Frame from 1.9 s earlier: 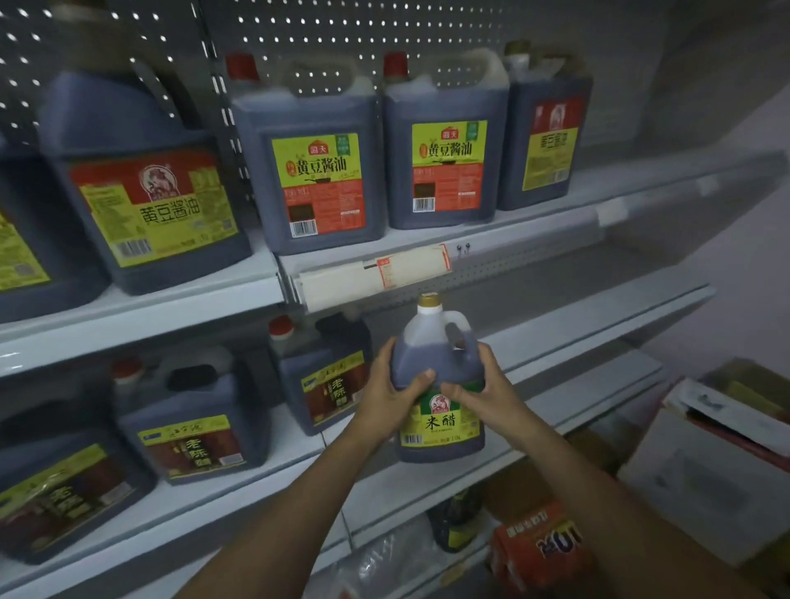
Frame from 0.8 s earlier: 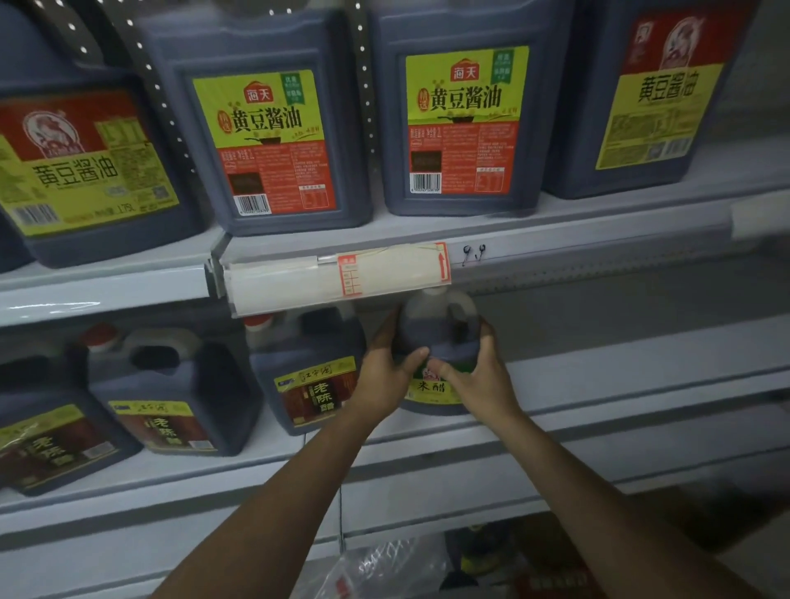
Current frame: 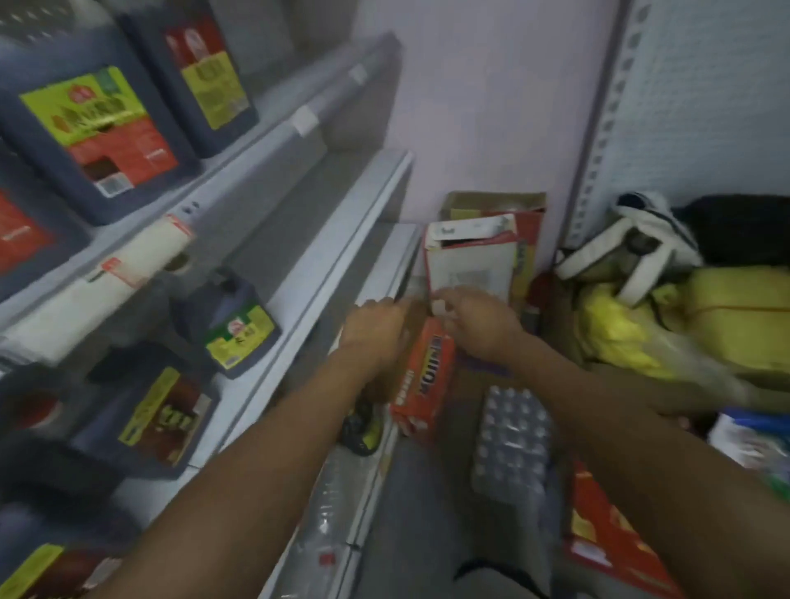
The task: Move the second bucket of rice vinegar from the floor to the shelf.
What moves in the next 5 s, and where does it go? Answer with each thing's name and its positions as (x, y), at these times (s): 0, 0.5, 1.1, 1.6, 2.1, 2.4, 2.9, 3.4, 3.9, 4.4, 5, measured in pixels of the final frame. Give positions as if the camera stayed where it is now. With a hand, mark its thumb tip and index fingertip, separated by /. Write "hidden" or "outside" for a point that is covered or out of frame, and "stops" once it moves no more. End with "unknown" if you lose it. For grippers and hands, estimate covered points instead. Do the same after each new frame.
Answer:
green-label rice vinegar jug: hidden outside outside outside outside (652, 540) (477, 221) (319, 265) (286, 237) (278, 240) (278, 232)
left hand: (404, 323)/(404, 308) (685, 399)/(679, 383) outside outside/(576, 575) outside/(597, 585) (662, 567)/(646, 505) (474, 169)/(420, 127) (307, 235)/(269, 216) (278, 233)/(244, 228) (275, 261)/(225, 245) (280, 277)/(239, 257)
right hand: (439, 318)/(432, 297) (789, 447)/(783, 411) outside outside/(607, 597) outside/(619, 590) (674, 586)/(671, 517) (485, 226)/(518, 131) (331, 263)/(323, 210) (294, 252)/(276, 223) (280, 260)/(260, 231) (283, 261)/(278, 237)

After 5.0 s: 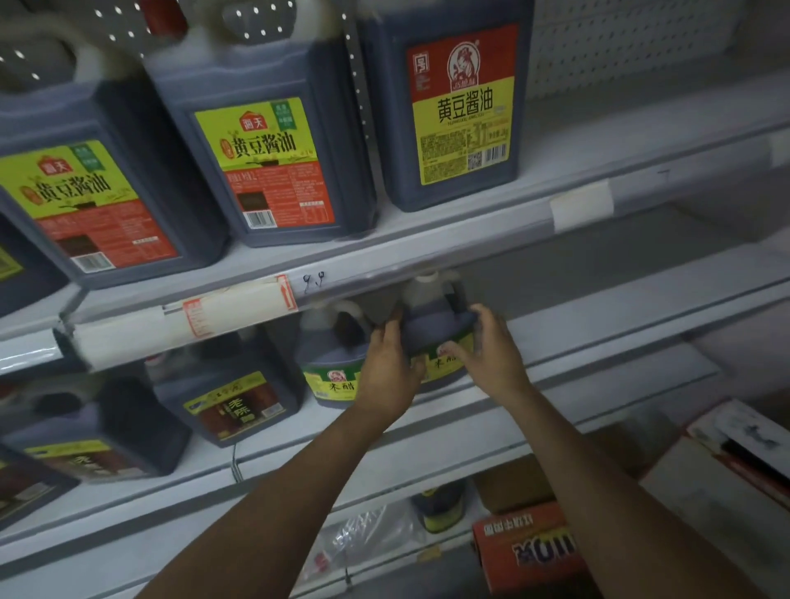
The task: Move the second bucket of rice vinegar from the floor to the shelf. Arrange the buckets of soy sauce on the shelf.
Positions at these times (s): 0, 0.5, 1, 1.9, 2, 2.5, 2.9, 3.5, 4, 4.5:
green-label rice vinegar jug: (437, 331) (419, 348) stops
left hand: (418, 364)/(399, 313) (139, 458)/(152, 421) outside outside outside outside outside outside outside outside
right hand: (441, 345)/(466, 310) (185, 429)/(186, 405) outside outside outside outside outside outside outside outside

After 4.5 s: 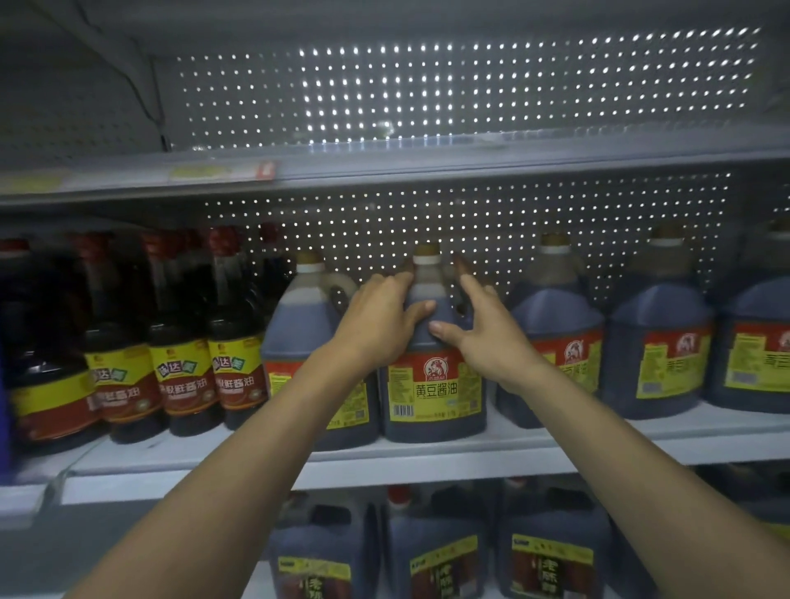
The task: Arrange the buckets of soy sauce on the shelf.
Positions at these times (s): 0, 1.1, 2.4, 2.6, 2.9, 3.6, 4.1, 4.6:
gold-capped rounded soy sauce jug: (432, 352) (416, 358) stops
gold-capped rounded soy sauce jug: (552, 333) (547, 344) (525, 344) stops
gold-capped rounded soy sauce jug: (658, 327) (658, 327) (657, 334) (650, 335) (647, 331) (632, 339) stops
left hand: (430, 299)/(411, 300) (565, 286)/(536, 266) (669, 294)/(636, 279) (680, 287)/(646, 263) (657, 284)/(647, 267) (713, 278)/(719, 255) outside/(755, 256) outside/(754, 264)
right hand: (428, 323)/(454, 259) (544, 333)/(552, 260) (652, 323)/(679, 238) (653, 343)/(661, 258) (645, 341)/(678, 242) (733, 320)/(751, 265) (783, 306)/outside (769, 303)/(786, 243)

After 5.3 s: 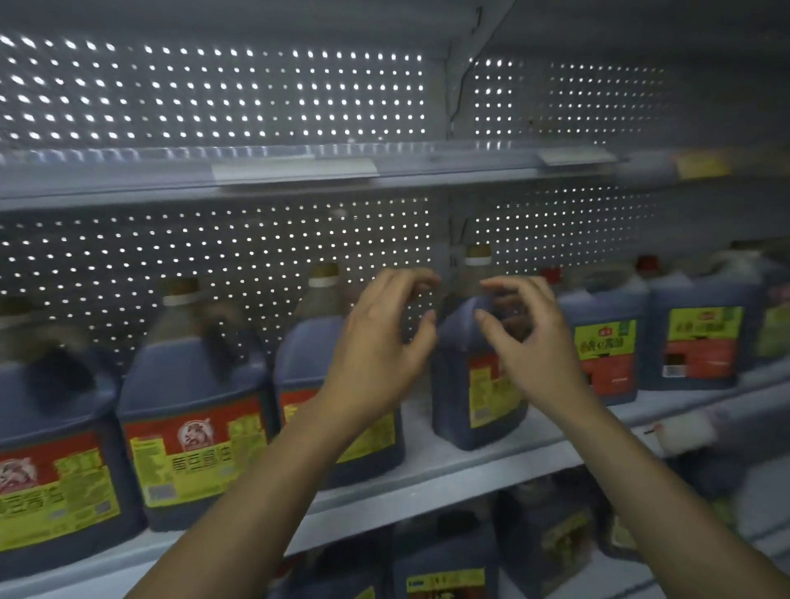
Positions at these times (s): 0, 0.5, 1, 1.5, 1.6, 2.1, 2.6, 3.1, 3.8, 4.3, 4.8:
gold-capped rounded soy sauce jug: (478, 356) (484, 354) (456, 361) stops
red-capped square soy sauce jug: (599, 340) (599, 340) (599, 340) (599, 340) (599, 340) (584, 341) (574, 344) (559, 350) stops
red-capped square soy sauce jug: (697, 324) (697, 324) (697, 324) (697, 324) (697, 324) (697, 324) (697, 324) (697, 324) (679, 324) (665, 325) (637, 336)
left hand: (426, 315)/(432, 282) (486, 311)/(455, 275) (443, 316)/(423, 275) (474, 302)/(477, 270) (528, 299)/(531, 270) (595, 320)/(561, 283) (588, 327)/(557, 279) (559, 332)/(535, 278) (690, 294)/(668, 254) (686, 302)/(652, 256) (674, 306)/(632, 261)
right hand: (477, 316)/(482, 285) (486, 337)/(493, 278) (446, 346)/(486, 280) (521, 333)/(535, 284) (575, 314)/(587, 275) (599, 325)/(624, 263) (590, 333)/(622, 268) (568, 339)/(598, 268) (716, 313)/(747, 249) (705, 318)/(731, 256) (680, 329)/(698, 261)

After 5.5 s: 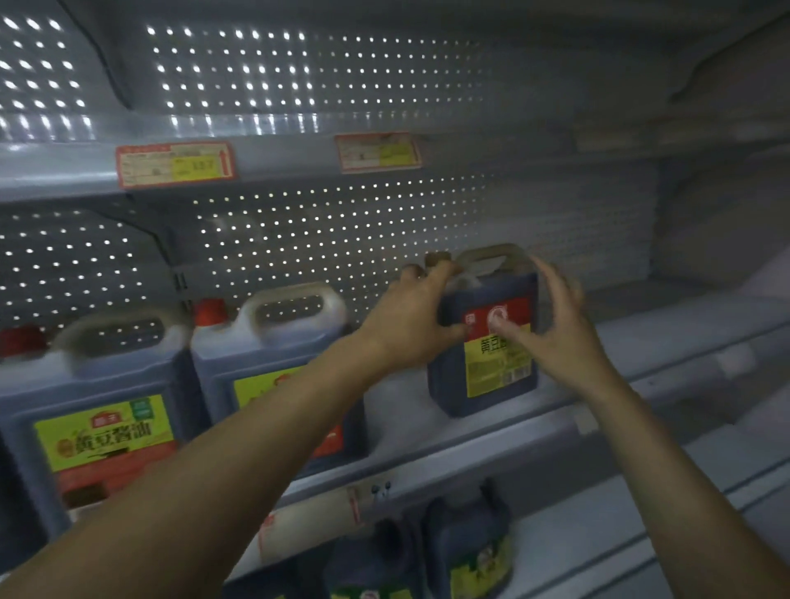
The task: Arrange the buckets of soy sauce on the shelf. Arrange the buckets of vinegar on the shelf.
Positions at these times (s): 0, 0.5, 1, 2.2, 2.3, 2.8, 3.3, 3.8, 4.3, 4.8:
gold-capped square soy sauce jug: (484, 333) (478, 337) (424, 349) hidden hidden hidden hidden hidden hidden hidden
left hand: (466, 331)/(457, 269) (466, 333)/(462, 272) (401, 330)/(405, 272) outside unknown
right hand: (493, 322)/(525, 258) (475, 339)/(525, 262) (415, 357)/(476, 271) outside unknown

